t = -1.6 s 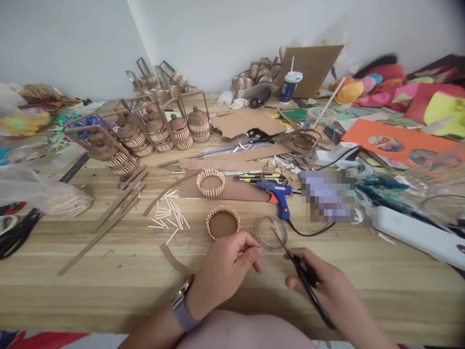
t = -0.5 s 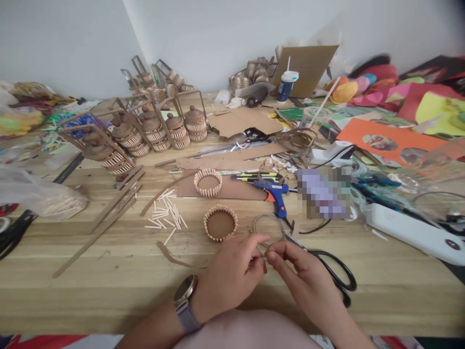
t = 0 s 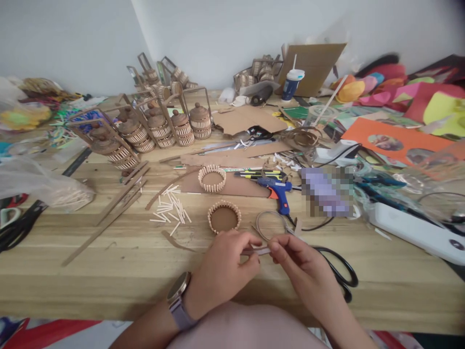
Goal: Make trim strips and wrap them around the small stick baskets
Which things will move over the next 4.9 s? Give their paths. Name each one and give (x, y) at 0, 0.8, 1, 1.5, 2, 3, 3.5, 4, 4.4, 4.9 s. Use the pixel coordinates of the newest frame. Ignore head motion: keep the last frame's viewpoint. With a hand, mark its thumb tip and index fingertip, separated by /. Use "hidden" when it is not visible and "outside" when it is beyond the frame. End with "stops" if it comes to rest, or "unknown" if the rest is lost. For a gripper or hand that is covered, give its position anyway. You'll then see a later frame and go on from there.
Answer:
thin brown cardboard trim strip: (254, 251) (246, 243) (244, 242) (207, 241) (207, 243) (206, 246) stops
left hand: (253, 256)/(261, 247) (247, 245)/(253, 250) (248, 242)/(255, 247) (250, 243)/(253, 249) (249, 245)/(255, 253) (248, 245)/(254, 249) (251, 246)/(256, 250) stops
right hand: (269, 243)/(270, 256) (266, 245)/(260, 243) (265, 243)/(259, 241) (263, 242)/(259, 243) (265, 243)/(259, 246) (265, 244)/(258, 243) (267, 240)/(263, 244) (265, 242)/(262, 246) (275, 238)/(271, 242) (266, 241)/(262, 247)

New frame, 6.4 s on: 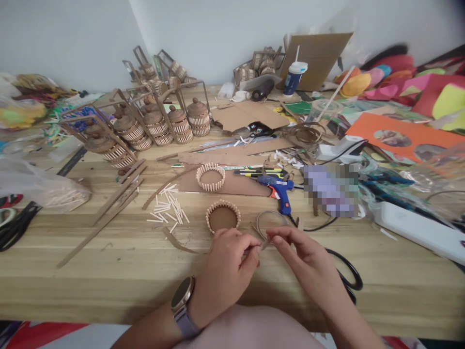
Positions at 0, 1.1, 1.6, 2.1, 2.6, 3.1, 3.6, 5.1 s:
thin brown cardboard trim strip: (262, 247) (243, 247) (244, 248) (246, 234) (247, 234) (243, 248) (247, 246) (274, 242)
left hand: (254, 248)/(261, 256) (244, 248)/(249, 256) (248, 248)/(253, 254) (251, 247)/(257, 258) (253, 250)/(259, 262) (248, 246)/(252, 259) (251, 245)/(255, 257) (255, 248)/(258, 267)
right hand: (276, 237)/(269, 235) (299, 227)/(293, 224) (265, 247)/(259, 247) (265, 250)/(259, 248) (269, 249)/(263, 254) (322, 230)/(319, 234) (323, 232)/(322, 235) (302, 239)/(304, 259)

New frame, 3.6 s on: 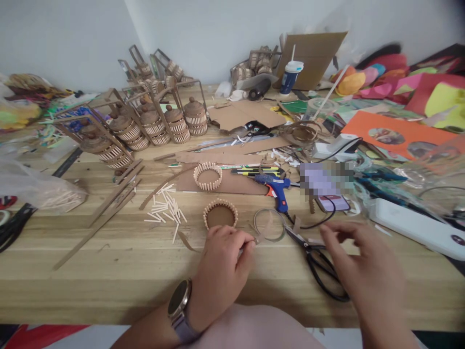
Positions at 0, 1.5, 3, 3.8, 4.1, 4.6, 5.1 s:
thin brown cardboard trim strip: (243, 244) (270, 239) (244, 234) stops
left hand: (248, 243)/(252, 255) (252, 246)/(254, 264) (251, 250)/(256, 264) (252, 253)/(258, 264) (254, 254)/(258, 267) (255, 254)/(259, 272) (255, 254)/(261, 272)
right hand: (318, 229)/(318, 232) (297, 235)/(299, 255) (269, 248)/(260, 253) (270, 250)/(261, 256) stops

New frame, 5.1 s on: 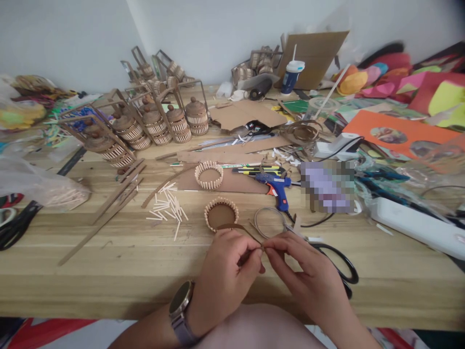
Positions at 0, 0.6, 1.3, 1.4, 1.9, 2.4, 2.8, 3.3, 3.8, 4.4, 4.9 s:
thin brown cardboard trim strip: (244, 230) (243, 228) (242, 230) (242, 230) (249, 228) (264, 221) (274, 224) (265, 224) (289, 226) (293, 233) (290, 235)
left hand: (256, 250)/(261, 269) (256, 250)/(260, 268) (256, 253)/(261, 269) (256, 252)/(261, 269) (258, 253)/(263, 269) (257, 250)/(261, 267) (260, 251)/(263, 269) (267, 253)/(262, 265) (262, 255)/(263, 270) (254, 252)/(258, 263) (229, 247)/(230, 257)
right hand: (270, 249)/(263, 255) (271, 249)/(264, 256) (272, 248)/(265, 258) (274, 250)/(265, 258) (275, 248)/(270, 258) (347, 229)/(339, 232) (360, 228)/(361, 230) (269, 253)/(269, 259) (289, 240)/(285, 243) (304, 233)/(298, 236) (348, 223)/(321, 209)

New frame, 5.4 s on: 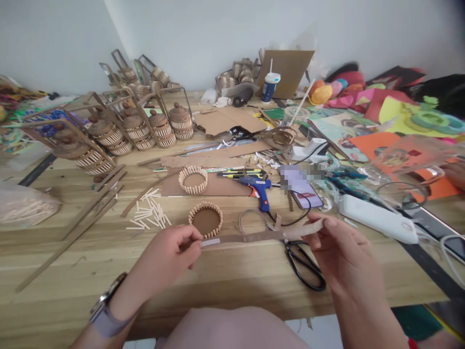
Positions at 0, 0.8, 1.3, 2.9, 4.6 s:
thin brown cardboard trim strip: (262, 236) (257, 220) (257, 208) (236, 225) (237, 228)
left hand: (199, 245)/(198, 254) (182, 216)/(190, 216) (172, 194)/(179, 186) (227, 215)/(227, 221) (225, 213)/(227, 220)

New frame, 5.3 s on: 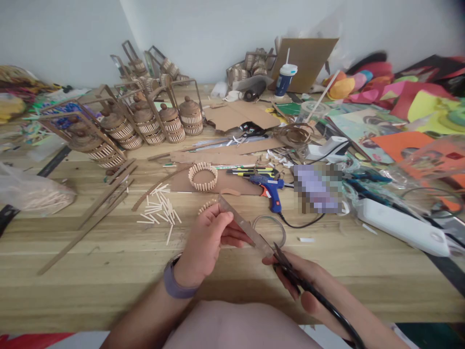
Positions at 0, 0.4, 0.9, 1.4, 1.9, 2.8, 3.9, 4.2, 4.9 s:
thin brown cardboard trim strip: (248, 230) (249, 230) (249, 231) (249, 232) (250, 233) (249, 233) (252, 238) stops
left hand: (240, 214)/(237, 219) (241, 216)/(237, 220) (241, 218)/(237, 221) (242, 220)/(235, 223) (242, 220)/(235, 223) (243, 220)/(239, 222) (249, 225)/(244, 230) stops
right hand: (296, 290)/(262, 264) (315, 299)/(263, 271) (304, 294)/(263, 272) unknown

